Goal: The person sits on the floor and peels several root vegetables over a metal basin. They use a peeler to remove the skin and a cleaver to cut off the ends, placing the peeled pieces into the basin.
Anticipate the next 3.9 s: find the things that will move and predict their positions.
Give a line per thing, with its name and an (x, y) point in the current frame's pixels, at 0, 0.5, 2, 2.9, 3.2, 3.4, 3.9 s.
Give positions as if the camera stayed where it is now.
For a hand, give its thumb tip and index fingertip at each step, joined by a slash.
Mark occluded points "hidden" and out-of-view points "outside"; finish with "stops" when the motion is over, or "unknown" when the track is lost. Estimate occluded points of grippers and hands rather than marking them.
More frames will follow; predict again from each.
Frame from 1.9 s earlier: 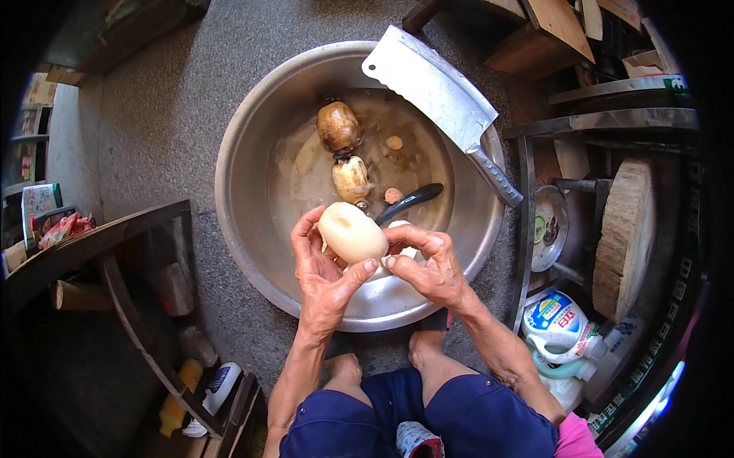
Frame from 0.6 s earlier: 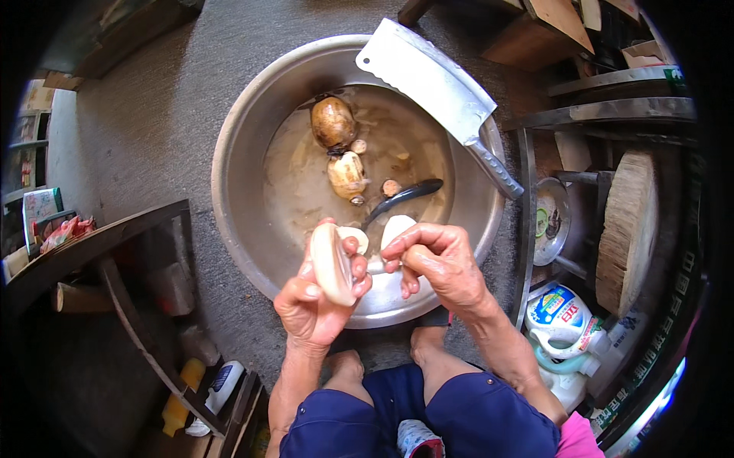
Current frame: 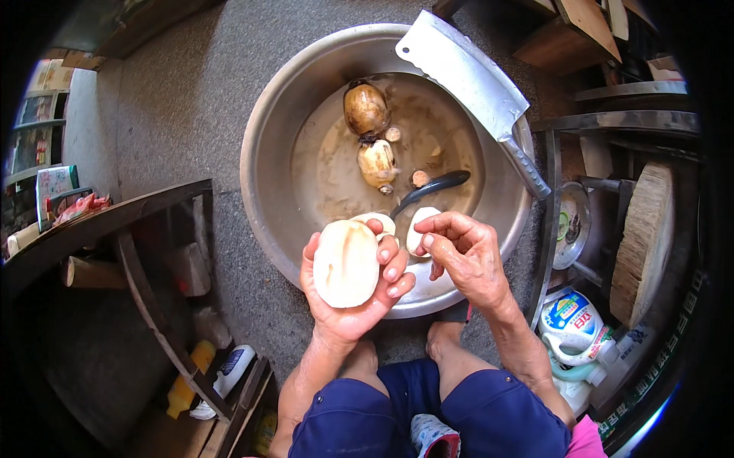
steel cleaver: (470, 82) (470, 82) (470, 82) (415, 158) (389, 168) stops
peeled lotus root half: (346, 263) (328, 251) hidden hidden hidden hidden hidden
peeled lotus root half: (422, 228) (422, 228) (366, 244) (346, 243) (339, 252) (344, 254) (348, 254)
left hand: (311, 233)/(374, 227) (288, 230)/(343, 216) (329, 245)/(357, 221) (357, 244)/(335, 211) (366, 252)/(334, 218) (367, 252)/(338, 224) (358, 246)/(341, 224)
right hand: (425, 237)/(417, 229) (448, 215)/(452, 205) (481, 163)/(506, 121) (437, 264)/(434, 293) (418, 268)/(420, 293) (417, 270)/(419, 291) (415, 279)/(406, 276)

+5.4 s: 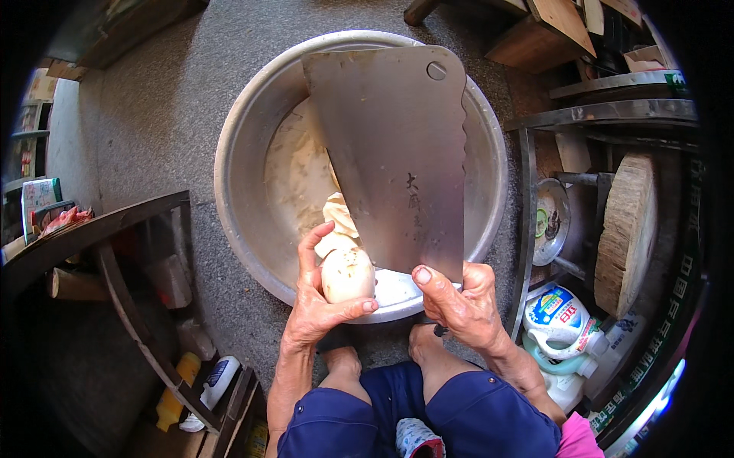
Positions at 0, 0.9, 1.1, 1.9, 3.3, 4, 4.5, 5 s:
steel cleaver: (396, 166) (372, 184) (359, 192) (458, 146) (435, 158) (375, 197) (389, 188) (357, 205)
peeled lotus root half: (347, 276) (339, 289) (343, 293) (347, 285) (338, 290) (338, 305) stops
left hand: (376, 304)/(337, 231) (380, 297)/(360, 258) (380, 290)/(356, 256) (377, 309)/(345, 248) (311, 278)/(347, 254) (293, 273)/(346, 263) (292, 275)/(360, 281) (329, 269)/(352, 278)
right hand: (420, 272)/(417, 294) (400, 305)/(390, 293) (393, 306)/(388, 280) (441, 265)/(451, 302) (442, 260)/(442, 286) (420, 295)/(426, 318) (427, 286)/(428, 305) (412, 298)/(425, 318)

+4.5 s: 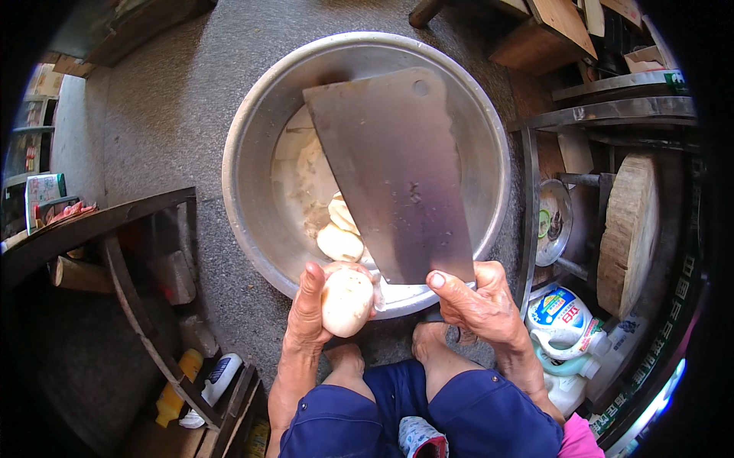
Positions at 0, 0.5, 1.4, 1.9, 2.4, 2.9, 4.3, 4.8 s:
steel cleaver: (396, 181) (363, 197) (439, 153) (451, 160) (435, 169) (429, 170) (374, 189) (372, 188)
peeled lotus root half: (346, 302) (346, 297) (342, 286) (313, 258) (335, 246) (332, 261) (350, 299) (352, 298)
left hand: (299, 267)/(365, 276) (335, 263)/(357, 273) (315, 258)/(355, 248) (285, 245)/(347, 246) (301, 241)/(337, 226) (291, 254)/(330, 221) (351, 266)/(362, 250) (346, 262)/(362, 251)
right hand: (432, 279)/(432, 298) (417, 290)/(429, 311) (448, 257)/(443, 278) (456, 246)/(459, 272) (447, 250)/(453, 278) (447, 256)/(450, 281) (410, 287)/(406, 305) (407, 286)/(402, 302)

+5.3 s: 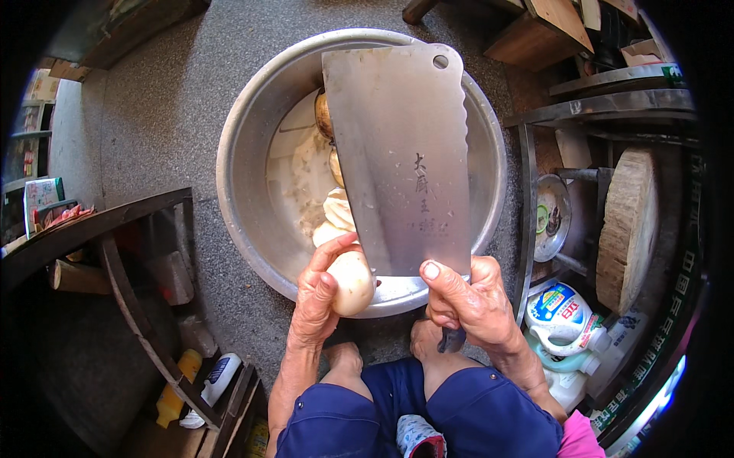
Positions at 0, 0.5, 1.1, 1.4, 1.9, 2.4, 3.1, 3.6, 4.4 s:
steel cleaver: (404, 166) (369, 190) (372, 187) (371, 187) (369, 187) (413, 168) (370, 192) (366, 189) (393, 166)
peeled lotus root half: (350, 283) (349, 301) (347, 298) (348, 296) (344, 293) (336, 280) (350, 301) (348, 303) (330, 276)
left hand: (323, 275)/(355, 242) (348, 277)/(363, 257) (350, 266)/(362, 256) (345, 260)/(355, 247) (325, 251)/(350, 250) (278, 243)/(334, 251) (340, 271)/(359, 257) (337, 263)/(356, 270) (334, 240)/(328, 245)
right hand: (428, 268)/(423, 289) (403, 284)/(401, 305) (405, 278)/(405, 301) (401, 278)/(405, 302) (401, 272)/(404, 294) (432, 261)/(434, 283) (407, 282)/(406, 299) (406, 284)/(415, 308) (419, 264)/(411, 267)

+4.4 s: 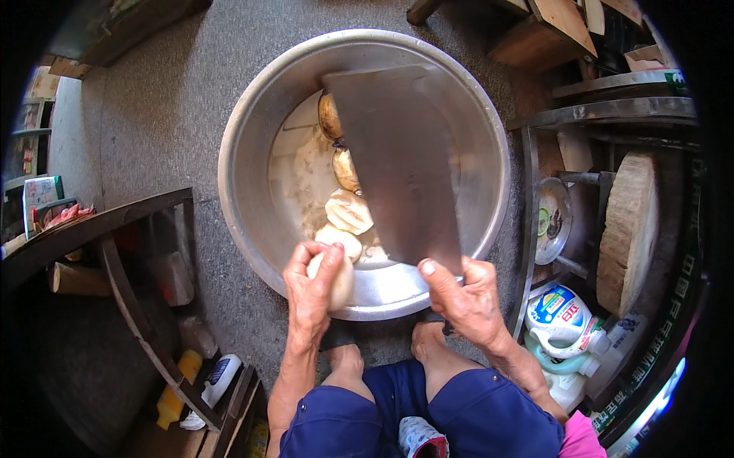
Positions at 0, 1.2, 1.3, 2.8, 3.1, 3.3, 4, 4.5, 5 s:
steel cleaver: (399, 169) (423, 70) stops
dark-handled peeler: (439, 180) (439, 180) (439, 180) (439, 180) (439, 180) (439, 180) (439, 180) (447, 160) (414, 179)
peeled lotus root half: (333, 278) (353, 249) stops
larger brown lotus root segment: (330, 116) (318, 130) (319, 133) (402, 187) (406, 188) (391, 194) (333, 229) (349, 241) (343, 220)
smaller pale lotus root segment: (345, 167) (333, 200) (333, 205) (353, 236) (320, 223) (326, 209) (337, 196) stops
left hand: (337, 242)/(331, 247) (311, 186)/(337, 176) (309, 190)/(338, 179) (386, 256)/(357, 208) (345, 225)/(318, 203) (334, 213)/(304, 195) (290, 209)/(353, 219) (315, 230)/(342, 209) (302, 222)/(329, 205)
right hand: (423, 268)/(415, 271) (466, 130)/(473, 95) (465, 130)/(473, 94) (414, 152)/(380, 171) (415, 156)/(381, 176) (384, 187)/(384, 170) (404, 188)/(406, 170) (410, 190)/(426, 179) (410, 196)/(417, 161)

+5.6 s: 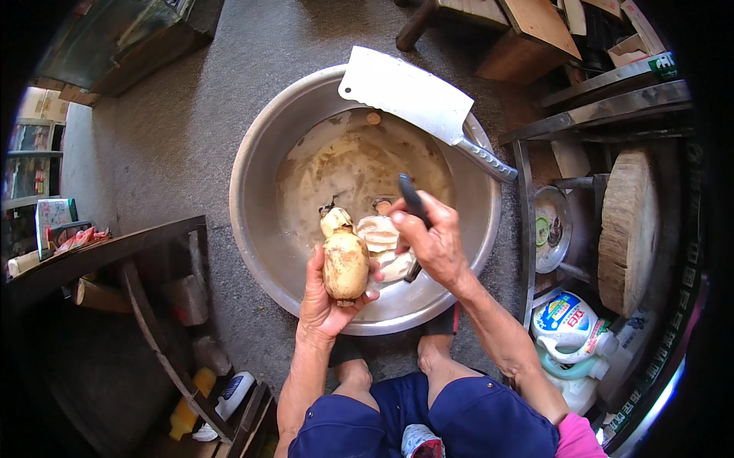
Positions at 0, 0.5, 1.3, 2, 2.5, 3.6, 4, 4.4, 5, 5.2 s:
dark-handled peeler: (414, 208) (395, 207) (346, 292) (342, 290) (379, 216) (343, 298) (368, 235) (385, 228) (373, 231) (343, 303)
larger brown lotus root segment: (345, 267) (331, 270) (342, 271) (343, 269) (345, 289) (345, 276) (344, 285) (348, 297) (345, 282) (344, 279)
left hand: (308, 243)/(358, 241) (301, 265)/(338, 237) (309, 248)/(349, 248) (309, 248)/(347, 247) (304, 255)/(358, 258) (315, 253)/(348, 252) (319, 248)/(354, 250) (320, 258)/(366, 268) (315, 246)/(361, 252) (312, 250)/(356, 252)
right hand: (395, 215)/(392, 213) (397, 244)/(395, 228) (363, 304)/(382, 287) (359, 300)/(381, 282) (398, 225)/(407, 242) (355, 311)/(381, 295) (387, 247)/(410, 260) (399, 240)/(417, 253) (397, 243)/(409, 258) (354, 318)/(375, 292)

